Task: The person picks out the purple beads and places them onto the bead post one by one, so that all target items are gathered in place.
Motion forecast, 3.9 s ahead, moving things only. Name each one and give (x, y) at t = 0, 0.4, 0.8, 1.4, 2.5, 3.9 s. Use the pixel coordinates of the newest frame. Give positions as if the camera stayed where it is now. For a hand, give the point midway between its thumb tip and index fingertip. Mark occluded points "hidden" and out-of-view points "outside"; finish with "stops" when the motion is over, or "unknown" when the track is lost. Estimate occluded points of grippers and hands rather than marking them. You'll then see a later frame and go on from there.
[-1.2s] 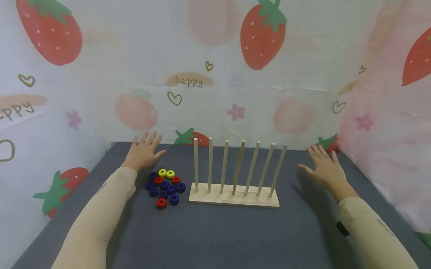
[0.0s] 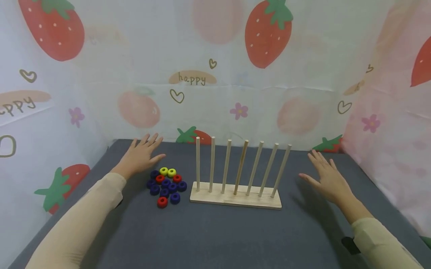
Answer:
right hand: (295, 162) (293, 167) (291, 171) (286, 171) (280, 169) (269, 172)

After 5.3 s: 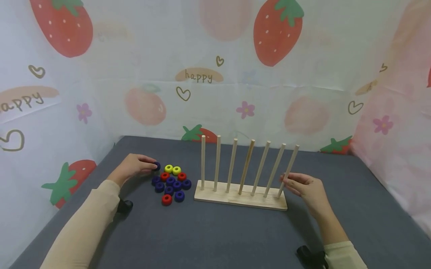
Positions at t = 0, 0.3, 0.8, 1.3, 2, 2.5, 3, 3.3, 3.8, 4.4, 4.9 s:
purple bead: (157, 166) (156, 160) (162, 152) (169, 145) (178, 137) (185, 136) (191, 132) (195, 131) (201, 131) (204, 132) (203, 136)
left hand: (159, 162) (160, 157) (164, 149) (169, 143) (179, 136) (185, 134) (190, 132) (194, 131) (200, 130) (203, 132) (203, 135)

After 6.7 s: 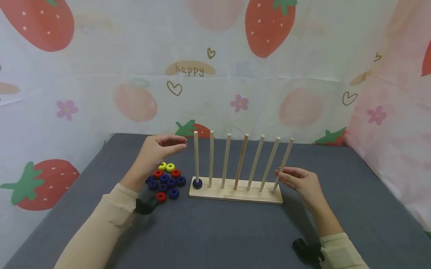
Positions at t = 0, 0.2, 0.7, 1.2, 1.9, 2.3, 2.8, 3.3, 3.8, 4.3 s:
purple bead: (150, 179) (150, 179) (150, 179) (150, 179) (150, 179) (150, 179) (150, 178) (150, 178) (147, 172) (153, 155)
left hand: (187, 143) (179, 146) (160, 154) (151, 158) (151, 166) (153, 169) (153, 173) (154, 174) (152, 168) (157, 151)

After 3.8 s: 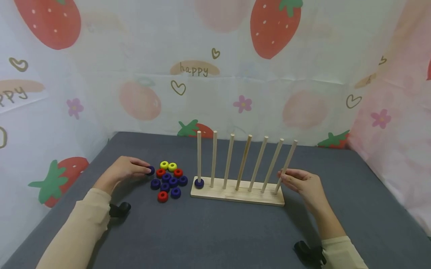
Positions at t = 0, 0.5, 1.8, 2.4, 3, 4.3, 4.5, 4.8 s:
purple bead: (150, 170) (156, 154) (177, 130) (183, 127) (190, 126) (197, 129) (198, 131) (199, 178)
left hand: (154, 166) (159, 150) (178, 129) (184, 125) (191, 125) (198, 129) (198, 130) (191, 131)

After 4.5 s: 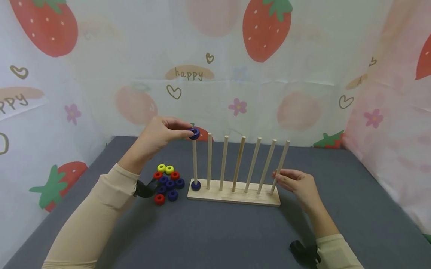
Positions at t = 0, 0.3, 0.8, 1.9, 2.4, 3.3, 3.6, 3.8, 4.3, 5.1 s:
purple bead: (194, 134) (195, 180) stops
purple bead: (153, 186) (153, 186) (153, 186) (153, 186) (153, 186) (153, 186) (153, 186) (152, 185) (154, 172) (163, 153)
left hand: (193, 133) (186, 133) (170, 146) (158, 167) (156, 174) (156, 183) (156, 184) (155, 183) (158, 169) (166, 152)

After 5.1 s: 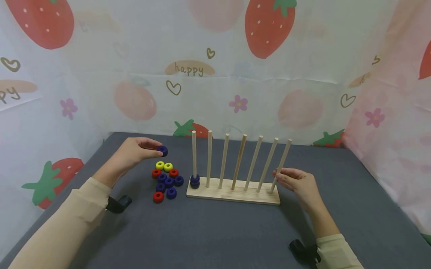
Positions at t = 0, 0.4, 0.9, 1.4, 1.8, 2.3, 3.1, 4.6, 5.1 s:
purple bead: (162, 151) (167, 141) (173, 133) (180, 126) (184, 124) (188, 125) (194, 129) (194, 174) (194, 174)
left hand: (165, 149) (169, 141) (174, 132) (179, 126) (184, 125) (188, 125) (193, 128) (170, 160) (168, 168)

